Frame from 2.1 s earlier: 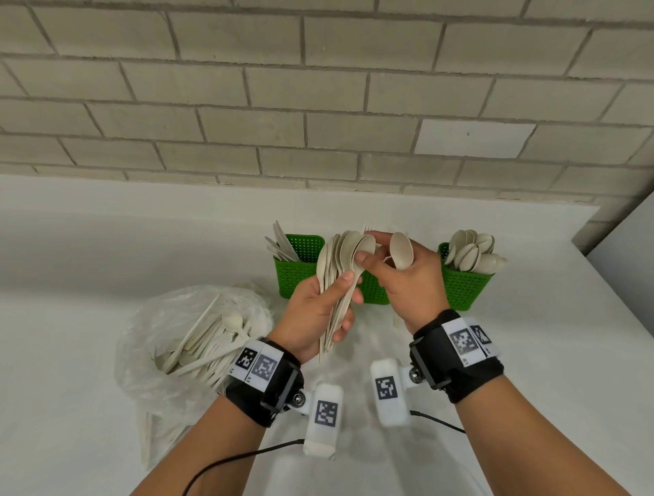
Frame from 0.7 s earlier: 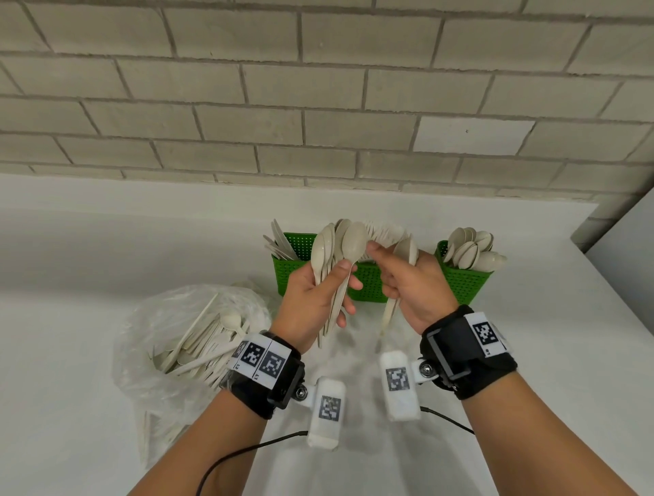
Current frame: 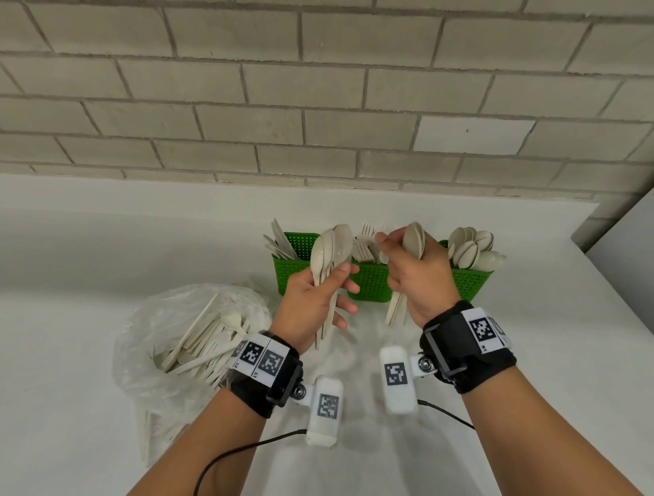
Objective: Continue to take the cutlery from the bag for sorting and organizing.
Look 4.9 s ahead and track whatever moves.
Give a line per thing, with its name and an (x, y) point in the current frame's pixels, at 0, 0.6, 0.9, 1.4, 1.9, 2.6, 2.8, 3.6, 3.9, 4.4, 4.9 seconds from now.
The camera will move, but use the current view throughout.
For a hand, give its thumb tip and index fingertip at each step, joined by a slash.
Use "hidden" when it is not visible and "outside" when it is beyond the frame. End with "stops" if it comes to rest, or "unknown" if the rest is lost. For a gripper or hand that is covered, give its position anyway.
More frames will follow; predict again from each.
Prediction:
bunch of white plastic spoons: (327, 274) (334, 276) (319, 271) (348, 265) (347, 282) (367, 279) (379, 275) (394, 272) (397, 271) (396, 278) (381, 273)
small bunch of white plastic spoons: (406, 268) (394, 260) (399, 264) (378, 274) (370, 311) (463, 251) (511, 221) (481, 244) hidden hidden hidden
left hand: (347, 264)/(356, 269) (353, 268)/(366, 275) (334, 263)/(347, 271) (385, 287)/(369, 291) (372, 297)/(369, 290) (383, 270)/(393, 275) (394, 270)/(408, 280) (415, 261)/(427, 273) (414, 255)/(429, 268) (408, 256)/(422, 278) (397, 256)/(413, 268)
right hand: (380, 235)/(389, 246) (364, 243)/(371, 256) (392, 235)/(390, 236) (354, 275)/(355, 275) (356, 319)/(353, 316) (444, 254)/(453, 251) (488, 221)/(504, 224) (471, 245)/(481, 209) (458, 247)/(477, 222) (427, 239)/(421, 236) (419, 233)/(410, 236)

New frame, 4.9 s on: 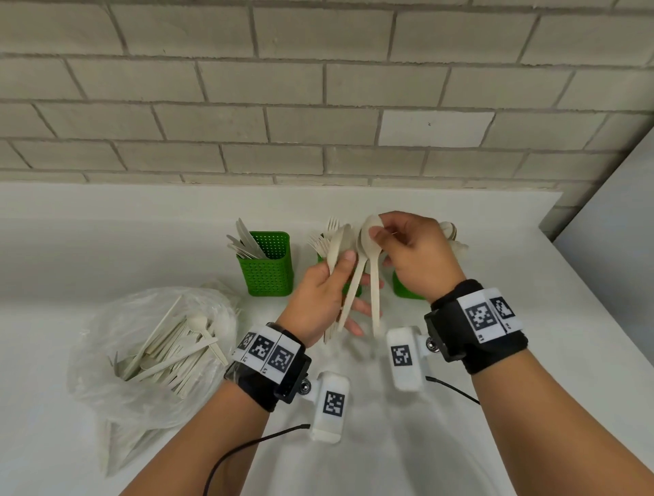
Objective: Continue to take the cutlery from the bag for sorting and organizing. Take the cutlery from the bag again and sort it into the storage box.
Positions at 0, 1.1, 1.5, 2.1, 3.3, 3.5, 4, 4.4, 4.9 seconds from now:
bunch of white plastic spoons: (338, 268) (341, 276) (346, 270) (347, 273) (445, 217) (444, 216) hidden hidden hidden
left hand: (352, 251)/(371, 262) (338, 255)/(340, 289) (327, 254)/(338, 268) (336, 252)/(363, 280) (442, 222)/(440, 209) (443, 217)/(441, 208) (428, 218)/(429, 195) (474, 239)/(451, 215) (239, 287)/(240, 281)
right hand: (374, 227)/(366, 230) (361, 235)/(361, 237) (369, 230)/(366, 228) (366, 233)/(357, 219) (457, 202)/(447, 193) (460, 199)/(448, 186) (441, 231)/(438, 206) (417, 269)/(422, 223) (285, 291)/(276, 269)

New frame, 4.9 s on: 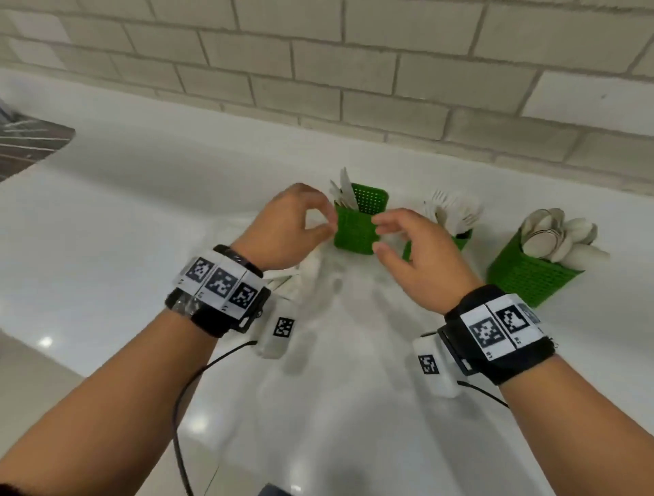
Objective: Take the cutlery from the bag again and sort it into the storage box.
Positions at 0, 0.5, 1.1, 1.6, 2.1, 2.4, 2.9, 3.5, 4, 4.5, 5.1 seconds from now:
clear plastic bag of cutlery: (274, 271) (247, 275) (246, 269) (247, 265) (250, 263) (251, 263) (247, 256) stops
bunch of mixed white plastic cutlery: hidden hidden (246, 277) (247, 271) (251, 263) (267, 239) (266, 229) (361, 245) (428, 295) (400, 273) (382, 261)
left hand: (334, 228)/(335, 222) (213, 284)/(225, 236) (203, 253)/(237, 214) (200, 254)/(239, 217) (204, 250)/(249, 216) (187, 256)/(235, 223) (224, 241)/(238, 188) (390, 277)/(389, 242) (452, 305)/(454, 290) (428, 262)/(431, 269) (412, 247)/(408, 260)
right hand: (376, 244)/(373, 220) (249, 304)/(275, 244) (249, 312)/(262, 261) (261, 297)/(267, 267) (252, 291)/(258, 264) (267, 263)/(265, 244) (244, 244)/(257, 222) (336, 247)/(339, 244) (415, 313)/(408, 303) (447, 256)/(449, 265) (405, 255)/(408, 258)

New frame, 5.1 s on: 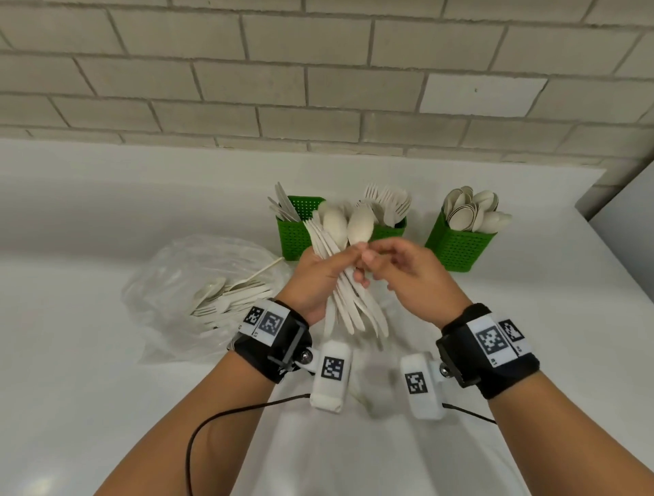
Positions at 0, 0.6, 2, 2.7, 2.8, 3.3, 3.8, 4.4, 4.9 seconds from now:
bunch of mixed white plastic cutlery: (342, 266) (305, 256) (337, 285) (279, 280) (270, 278) (261, 280) (322, 278) (320, 252) (340, 260)
bunch of white plastic spoons and knives: hidden (372, 265) (400, 251) (407, 271) (364, 333) (349, 307) (397, 230) (386, 244) (395, 219)
left hand: (366, 246)/(365, 259) (326, 238)/(326, 247) (370, 277)/(378, 277) (307, 263)/(315, 265) (297, 261)/(306, 263) (289, 260)/(297, 263) (354, 269)/(361, 272) (354, 236)/(356, 252) (374, 252)/(379, 257)
right hand: (362, 255)/(364, 257) (384, 270)/(379, 256) (368, 242)/(370, 252) (367, 283)/(382, 277) (341, 362)/(358, 348) (348, 322)/(358, 325) (368, 226)/(368, 238) (363, 265)/(387, 282) (359, 234)/(366, 246)

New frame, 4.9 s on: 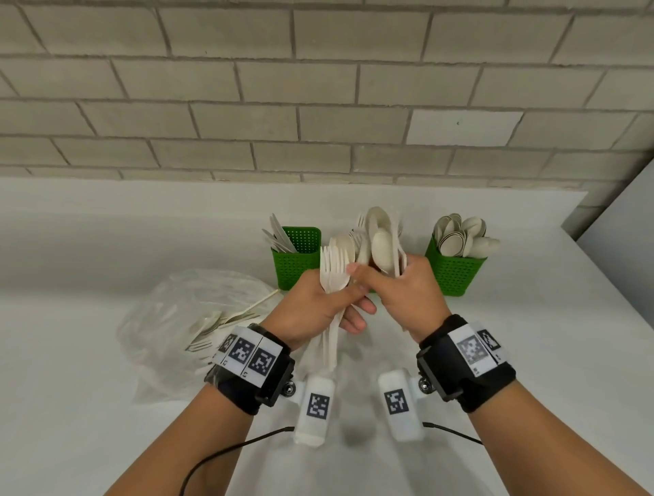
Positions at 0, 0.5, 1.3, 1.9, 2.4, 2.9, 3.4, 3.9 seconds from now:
bunch of mixed white plastic cutlery: (334, 291) (333, 292) (321, 297) (319, 293) (323, 291) (340, 286) (330, 286) (313, 256)
bunch of white plastic spoons and knives: (386, 251) (406, 254) (424, 244) (420, 245) (368, 280) (390, 243) (427, 240) (404, 272)
left hand: (367, 283)/(372, 288) (360, 276)/(369, 290) (355, 278)/(368, 291) (351, 272)/(364, 286) (353, 288)/(364, 293) (343, 287)/(347, 278) (323, 284)/(332, 277) (345, 234)/(349, 246)
right hand: (352, 266)/(359, 277) (373, 240)/(375, 263) (399, 223)/(395, 233) (386, 234)/(388, 250) (360, 303)/(382, 291) (349, 257)/(362, 267) (387, 248)/(390, 250) (367, 284)/(368, 285)

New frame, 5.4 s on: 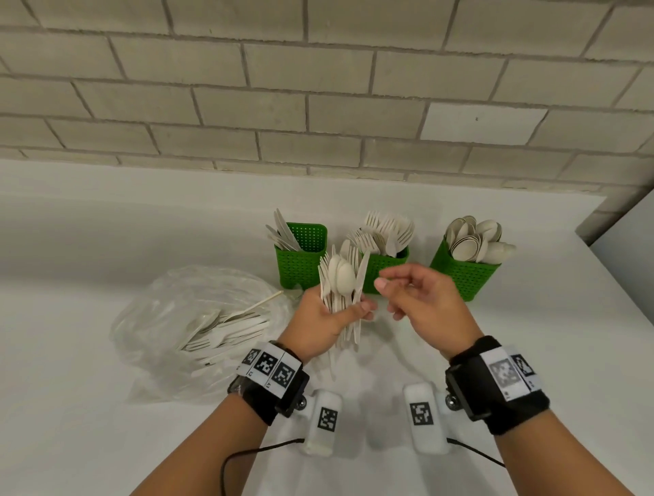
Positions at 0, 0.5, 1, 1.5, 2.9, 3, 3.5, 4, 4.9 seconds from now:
bunch of mixed white plastic cutlery: (342, 295) (337, 295) (334, 290) (338, 291) (329, 273) (323, 273) (245, 255) (249, 254) (307, 255)
white plastic knives: (361, 286) (363, 289) (436, 231) (417, 212) (378, 277) (372, 282) (318, 218) (309, 229) hidden
white plastic fork: hidden hidden (355, 295) (358, 298) (358, 280) (350, 280) (265, 257) (268, 257) (401, 196)
left hand: (365, 304)/(364, 296) (375, 310)/(380, 298) (372, 313)/(374, 299) (369, 310)/(375, 302) (353, 283)/(349, 279) (346, 284)/(342, 283) (274, 250)/(281, 247) (277, 252)/(284, 246) (326, 262)/(322, 267)
right hand: (378, 284)/(380, 276) (363, 252)/(372, 256) (427, 185)/(415, 189) (366, 196)/(370, 210) (385, 208)/(355, 220) (368, 214)/(350, 244) (326, 176)/(323, 191) (304, 201)/(314, 224) (379, 183)/(375, 204)

